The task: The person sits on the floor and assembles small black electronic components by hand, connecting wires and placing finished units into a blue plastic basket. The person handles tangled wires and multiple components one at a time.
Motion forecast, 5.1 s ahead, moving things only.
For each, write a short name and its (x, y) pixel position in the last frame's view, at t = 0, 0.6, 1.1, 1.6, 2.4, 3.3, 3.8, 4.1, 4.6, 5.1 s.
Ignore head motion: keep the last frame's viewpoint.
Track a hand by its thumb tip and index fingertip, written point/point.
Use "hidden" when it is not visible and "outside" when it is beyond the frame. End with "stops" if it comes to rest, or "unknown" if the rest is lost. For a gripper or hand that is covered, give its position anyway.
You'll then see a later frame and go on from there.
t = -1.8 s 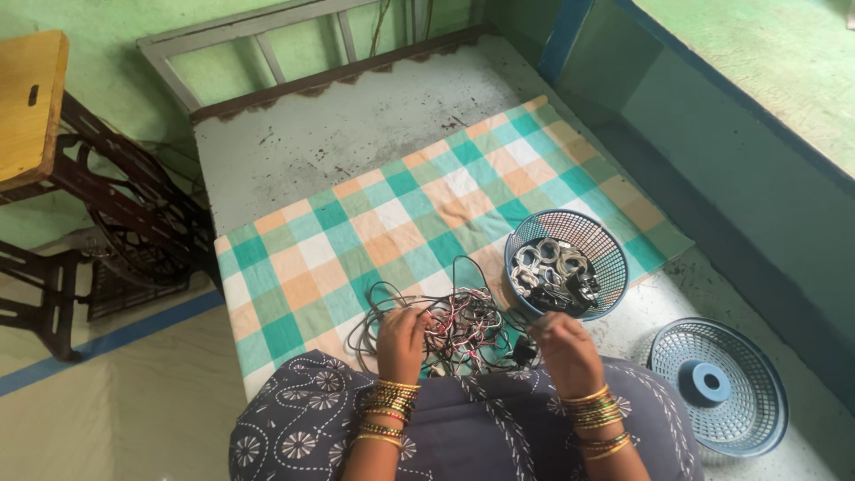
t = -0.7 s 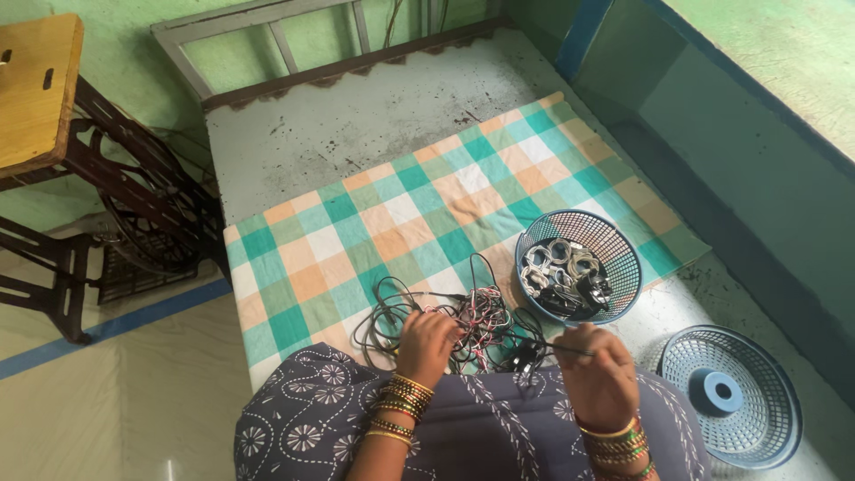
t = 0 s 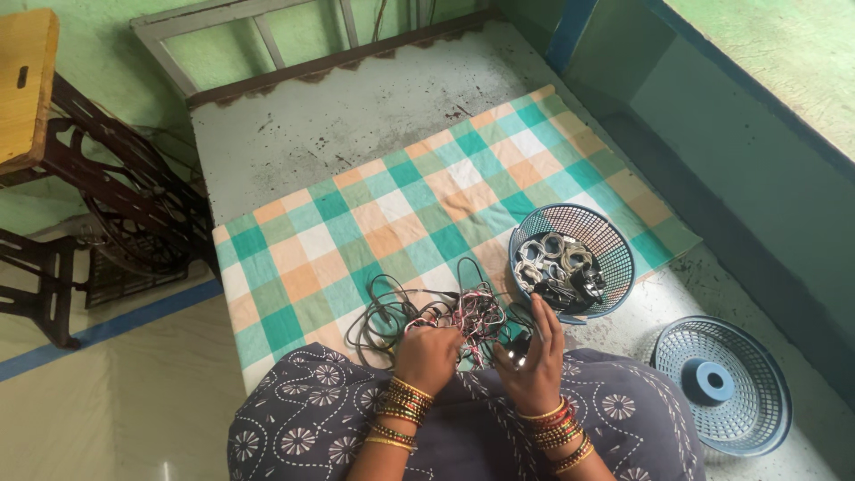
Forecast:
left hand: (462, 340)/(452, 345) (462, 353)/(449, 358) (464, 335)/(454, 332) (443, 333)/(449, 324) (452, 323)/(448, 316) (457, 344)/(467, 325) (467, 365)/(467, 356) (463, 341)/(465, 349) (465, 334)/(472, 329) (369, 311)/(378, 306)
right hand: (496, 344)/(533, 299) (470, 360)/(473, 351) (600, 371)/(588, 384) (507, 346)/(494, 335) (564, 403)/(561, 419) (520, 325)/(521, 315) (474, 369)/(480, 359) (481, 354)/(476, 354) (467, 342)/(470, 342) (472, 343)/(478, 349)

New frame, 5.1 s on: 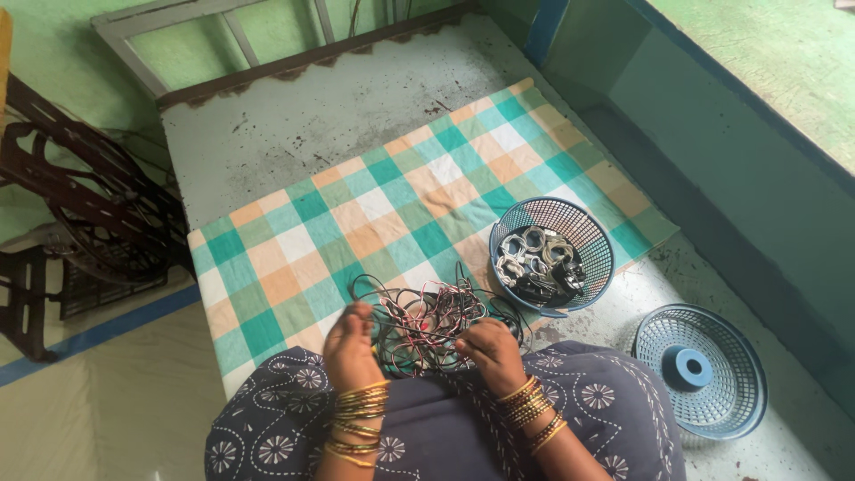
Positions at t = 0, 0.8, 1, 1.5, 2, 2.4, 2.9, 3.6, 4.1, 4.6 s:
left hand: (350, 317)/(359, 311) (429, 335)/(432, 326) (456, 348)/(457, 336) (426, 339)/(425, 330) (314, 320)/(324, 306) (441, 334)/(436, 347) (436, 339)/(439, 352) (329, 308)/(345, 324) (462, 342)/(450, 362) (375, 349)/(382, 352)
right hand: (457, 344)/(463, 349) (448, 356)/(449, 331) (451, 355)/(451, 339) (453, 346)/(454, 346) (460, 340)/(461, 340) (459, 346)/(462, 348) (453, 350)/(458, 352) (464, 336)/(467, 340) (458, 353)/(459, 351) (461, 335)/(464, 333)

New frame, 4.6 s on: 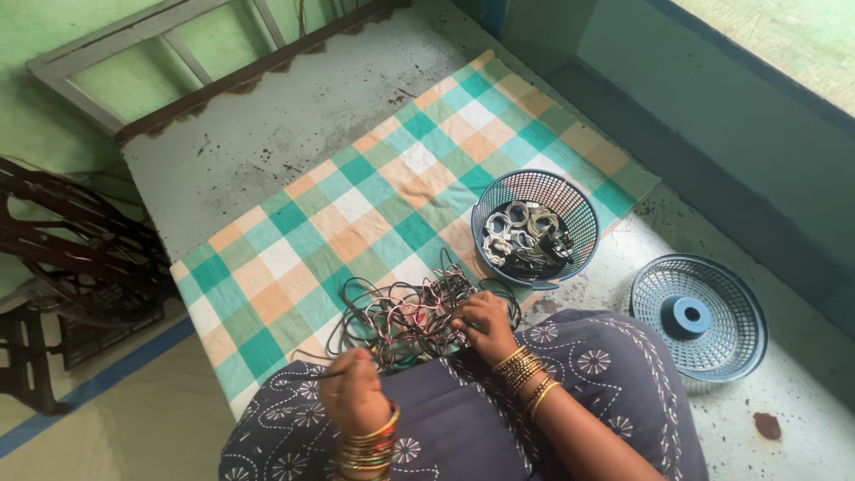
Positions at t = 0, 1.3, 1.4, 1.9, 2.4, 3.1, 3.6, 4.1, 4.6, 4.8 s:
black plug charger with cord: (503, 318) (503, 318) (503, 318) hidden hidden (441, 355) (458, 338) (447, 334) (419, 317) (403, 318)
left hand: (362, 357)/(371, 358) (448, 340)/(441, 358) (433, 341)/(424, 366) (336, 354)/(350, 367) (437, 344)/(432, 359) (367, 318)/(386, 326) (473, 351)/(451, 314) (451, 356)/(444, 305) (419, 326)/(416, 306) (401, 320)/(408, 312)
right hand: (452, 324)/(454, 321) (446, 347)/(450, 346) (446, 342)/(451, 342) (454, 324)/(458, 327) (438, 354)/(441, 351) (438, 346)/(441, 342) (465, 309)/(467, 309) (466, 328)/(458, 320) (438, 358)/(436, 346) (436, 356)/(434, 343)

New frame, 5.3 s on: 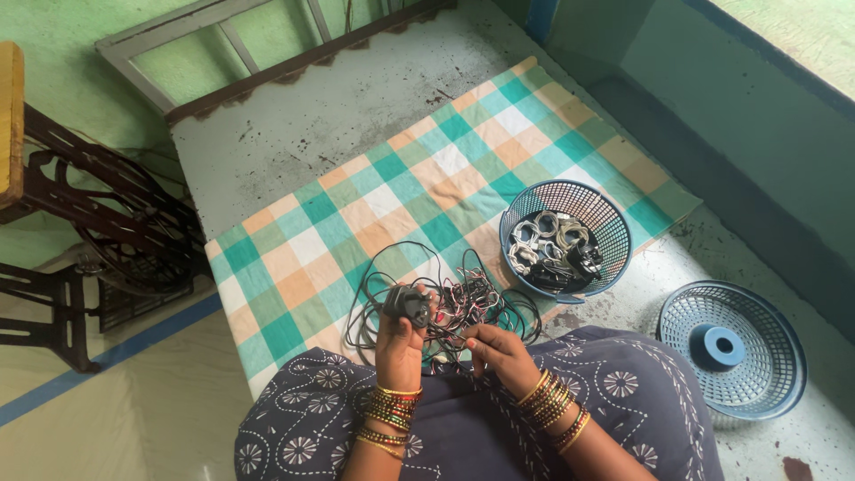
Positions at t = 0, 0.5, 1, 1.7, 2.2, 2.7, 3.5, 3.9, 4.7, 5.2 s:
black plug charger with cord: (410, 307) (460, 330) (466, 327) (468, 326) (466, 325) (484, 334) (484, 348) (479, 339) (472, 333) (473, 336)
left hand: (403, 318)/(404, 286) (445, 352)/(455, 304) (474, 341)/(460, 307) (466, 343)/(460, 307) (461, 340)/(452, 306) (462, 344)/(464, 322) (496, 373)/(485, 323) (488, 354)/(480, 318) (466, 344)/(458, 311) (466, 348)/(459, 313)
right hand: (469, 342)/(460, 342) (504, 316)/(499, 317) (496, 326)/(492, 331) (497, 326)/(499, 326) (497, 322)/(494, 322) (501, 324)/(502, 317) (495, 334)/(495, 324) (502, 335)/(496, 321) (492, 336)/(492, 328) (494, 338)/(493, 336)

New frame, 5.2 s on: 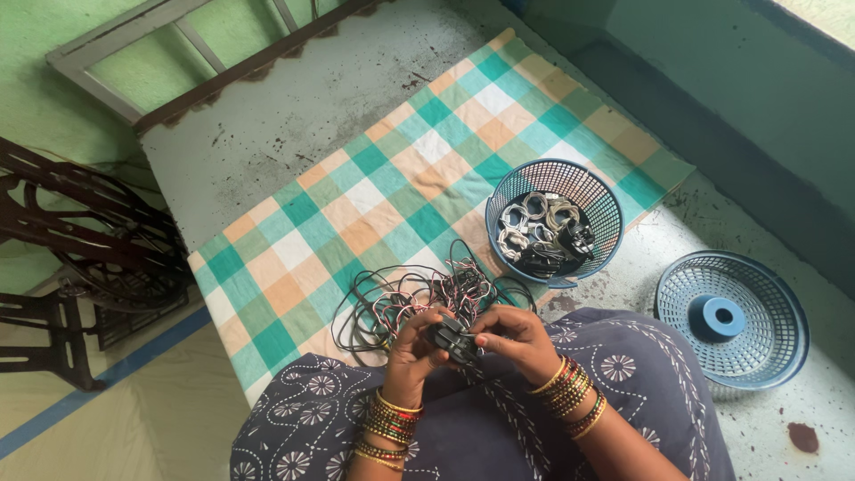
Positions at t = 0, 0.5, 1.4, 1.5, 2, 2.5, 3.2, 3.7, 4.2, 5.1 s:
black plug charger with cord: (454, 341) (458, 341) (459, 354) (460, 355) (465, 354) (433, 324) (456, 320) (443, 333) (432, 340) (452, 330)
left hand: (449, 353)/(440, 318) (462, 363)/(447, 333) (450, 370)/(436, 332) (452, 373)/(438, 333) (459, 371)/(443, 333) (442, 337)/(413, 316) (445, 348)/(440, 307) (457, 353)/(432, 313) (445, 354)/(422, 307) (442, 332)/(447, 308)
right hand: (478, 340)/(477, 337) (483, 350)/(491, 345) (474, 342)/(467, 337) (472, 341)/(467, 333) (466, 352)/(474, 334) (455, 347)/(451, 353) (467, 334)/(477, 329) (462, 352)/(468, 338) (470, 333)/(470, 334) (464, 342)/(475, 347)

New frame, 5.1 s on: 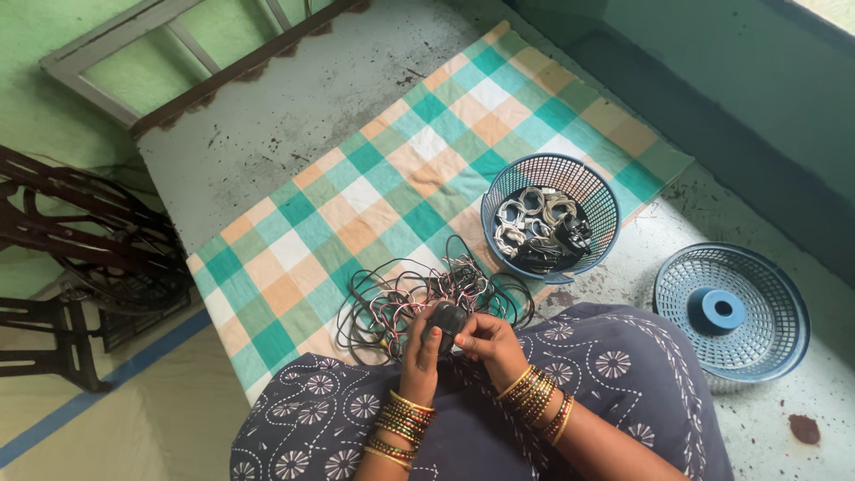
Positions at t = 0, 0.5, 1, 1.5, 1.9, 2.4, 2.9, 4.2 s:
black plug charger with cord: (445, 326) (436, 328) (430, 325) (426, 328) (427, 332) (427, 336) (434, 339) (220, 374)
tangled bunch of black, red and white wires: (422, 298) (422, 298) (422, 298) (422, 298) (422, 298) (422, 298) (422, 298) (408, 322)
left hand: (435, 328)/(440, 304) (453, 336)/(430, 309) (429, 325)/(426, 306) (404, 321)/(427, 317) (402, 322)/(423, 312) (398, 318)/(426, 314) (409, 321)/(426, 319) (176, 397)/(233, 353)
right hand: (457, 338)/(468, 343) (451, 338)/(457, 344) (451, 336)/(460, 339) (449, 338)/(452, 339) (456, 340)/(453, 334) (451, 346)/(452, 337) (447, 354)/(436, 327) (459, 321)/(463, 313)

